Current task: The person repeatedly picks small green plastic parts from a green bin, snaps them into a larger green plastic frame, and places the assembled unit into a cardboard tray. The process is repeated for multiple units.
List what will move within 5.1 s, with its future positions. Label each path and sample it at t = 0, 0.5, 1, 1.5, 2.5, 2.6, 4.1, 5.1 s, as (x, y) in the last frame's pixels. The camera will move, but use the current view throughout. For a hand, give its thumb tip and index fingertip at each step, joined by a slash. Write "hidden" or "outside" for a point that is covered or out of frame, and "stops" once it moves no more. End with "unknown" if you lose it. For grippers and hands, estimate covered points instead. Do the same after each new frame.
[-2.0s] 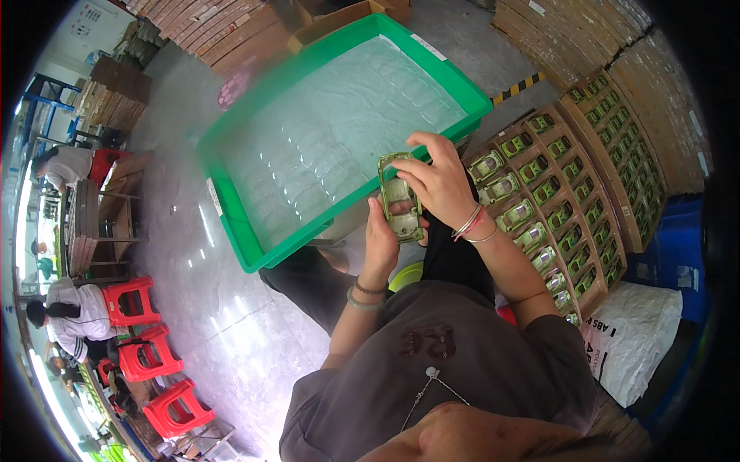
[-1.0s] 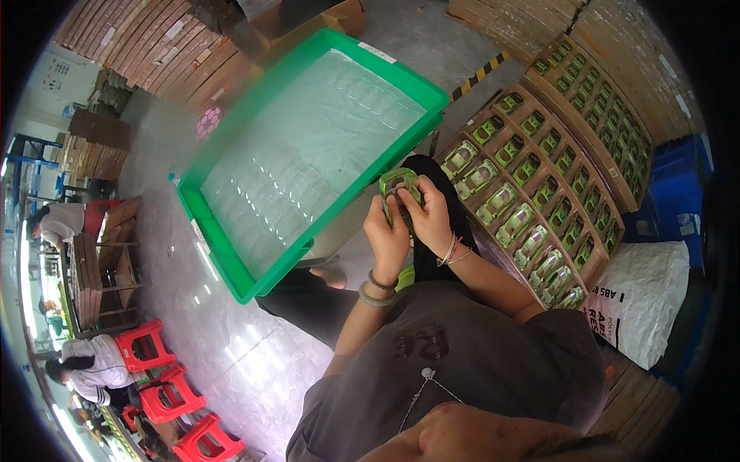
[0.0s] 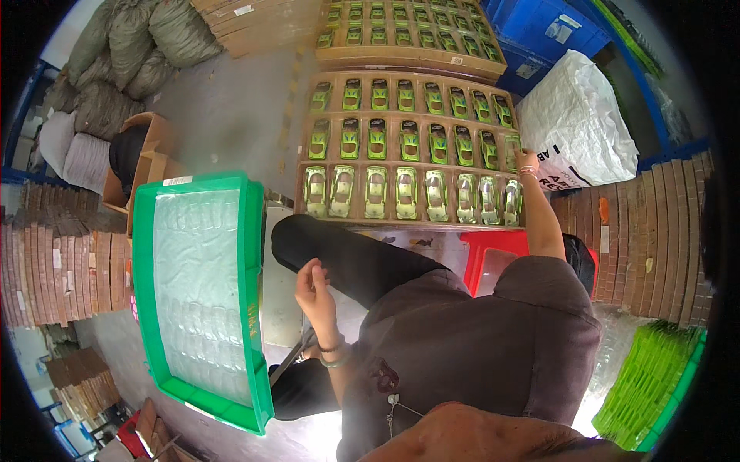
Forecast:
green toy car shell: (489, 149) (488, 144) (263, 328) (253, 352) (231, 355) (232, 355) (250, 329) (260, 310)
clear plastic window insert: hidden hidden hidden (224, 200) (230, 312) (230, 314) (267, 298) (275, 283)
left hand: (315, 268)/(316, 261) (319, 276)/(319, 270) (335, 300)/(280, 275) (278, 327)/(275, 315) (241, 347)/(264, 310) (242, 347)/(265, 310) (263, 303)/(265, 294) (276, 286)/(284, 278)
right hand: (511, 147)/(518, 148) (483, 149)/(497, 148) (317, 253)/(308, 242) (234, 198)/(232, 194) (225, 304)/(214, 302) (226, 305)/(214, 306) (267, 295)/(261, 285) (277, 279)/(260, 273)

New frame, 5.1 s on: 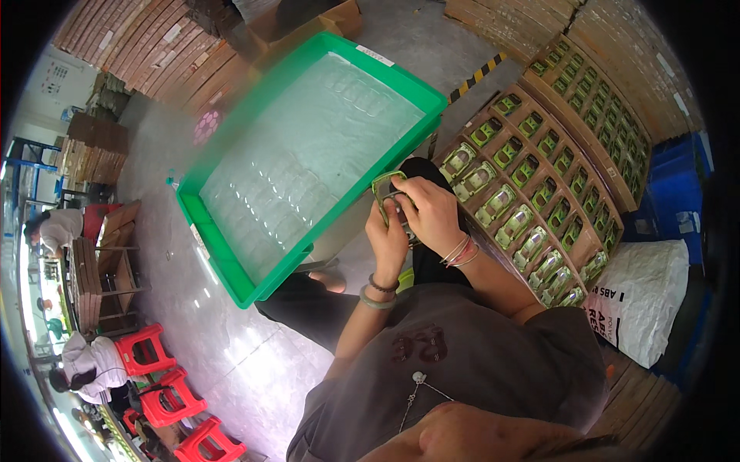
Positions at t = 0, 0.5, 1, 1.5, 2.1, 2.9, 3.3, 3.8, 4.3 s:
green toy car shell: (394, 203) (414, 192) (547, 220) (585, 249) stops
green toy car shell: (571, 229) (571, 229) (571, 229) (571, 229) (468, 210) (358, 229) (354, 214) stops
clear plastic window insert: (393, 198) (407, 190) (545, 218) hidden hidden hidden hidden hidden hidden
clear plastic window insert: hidden hidden hidden hidden hidden (375, 101) (365, 148) (340, 203) (346, 205)
left hand: (389, 201)/(397, 201) (402, 194)/(406, 194) (439, 220)/(432, 201) (420, 230)/(421, 225) (437, 247)/(417, 202) (337, 227)/(368, 222) (329, 215)/(360, 204) (319, 219)/(354, 201) (321, 219)/(355, 203)
right hand: (403, 196)/(396, 179) (410, 195)/(416, 195) (542, 220)/(545, 220) (566, 239)/(570, 244) (469, 205)/(474, 189) (384, 105)/(380, 101) (364, 133)/(351, 106) (349, 195)/(343, 190) (350, 199)/(346, 195)

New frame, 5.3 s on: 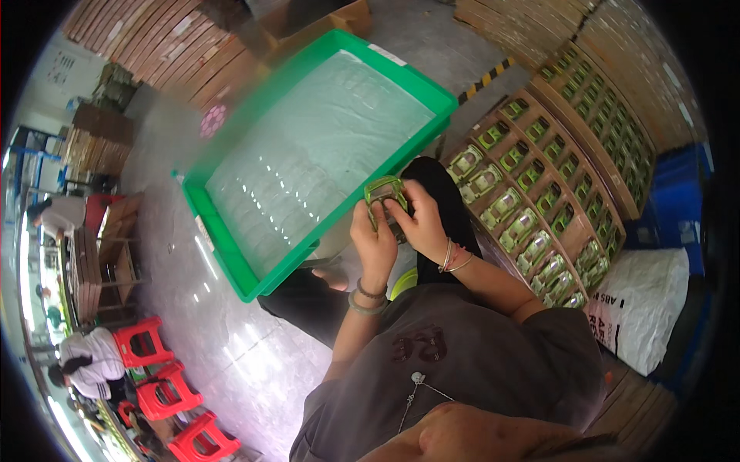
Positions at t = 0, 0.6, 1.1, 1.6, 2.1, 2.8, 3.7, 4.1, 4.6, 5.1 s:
green toy car shell: (388, 207) (520, 207) (574, 236) hidden hidden hidden (577, 237) stops
green toy car shell: (562, 218) (562, 218) (562, 218) (515, 208) (387, 231) (348, 203) (359, 203) (365, 206) (374, 207) (377, 206)
clear plastic window insert: (387, 202) (517, 204) hidden hidden hidden hidden hidden hidden hidden hidden
clear plastic window insert: hidden hidden hidden hidden hidden (366, 130) (350, 181) (348, 187) (363, 195) (372, 195)
left hand: (377, 202)/(379, 203) (427, 221)/(424, 209) (411, 223)/(412, 219) (443, 242)/(421, 194) (382, 232)/(392, 229) (331, 212)/(362, 208) (325, 217)/(364, 204) (330, 219)/(368, 203) (338, 219)/(377, 208) (361, 211)/(377, 200)
right hand: (390, 201)/(391, 191) (517, 206)/(522, 203) (558, 227)/(569, 217) (523, 210)/(515, 193) (416, 126)/(405, 118) (378, 121)/(365, 99) (376, 171)/(354, 165) (375, 179)/(342, 170) (373, 190)/(349, 190) (377, 195)/(363, 182)

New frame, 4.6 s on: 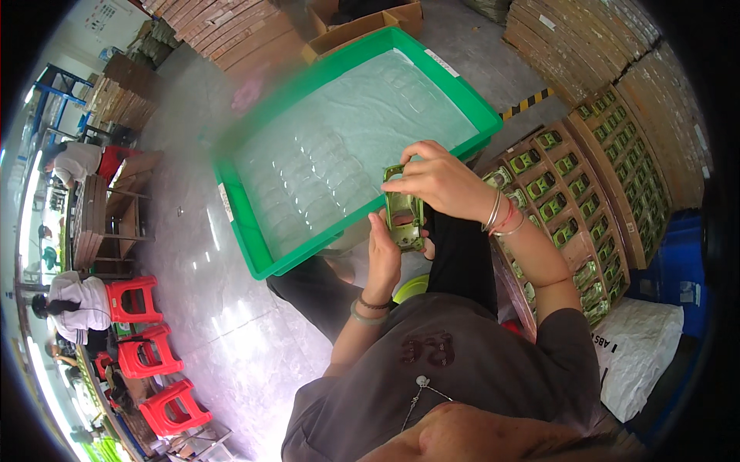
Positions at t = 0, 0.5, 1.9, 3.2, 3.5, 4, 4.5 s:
green toy car shell: (405, 208) (409, 208) (574, 249) hidden hidden hidden hidden
green toy car shell: (564, 232) (564, 232) (564, 232) (375, 220) (382, 203) (390, 203) (401, 212)
clear plastic window insert: (400, 194) (406, 196) (570, 248) hidden hidden hidden hidden
clear plastic window insert: hidden hidden hidden (411, 87) (432, 104) (378, 188) (393, 201)
left hand: (369, 212)/(407, 209) (393, 209)/(409, 201) (436, 233)/(438, 228) (380, 235)/(385, 220) (386, 214)/(392, 203) (356, 211)/(393, 203) (366, 216)/(398, 207)
right hand: (411, 191)/(387, 187) (411, 197)/(400, 181) (569, 243)/(581, 247) (424, 99)/(419, 90) (433, 91)/(424, 97) (408, 183)/(389, 176) (395, 194)/(388, 188)

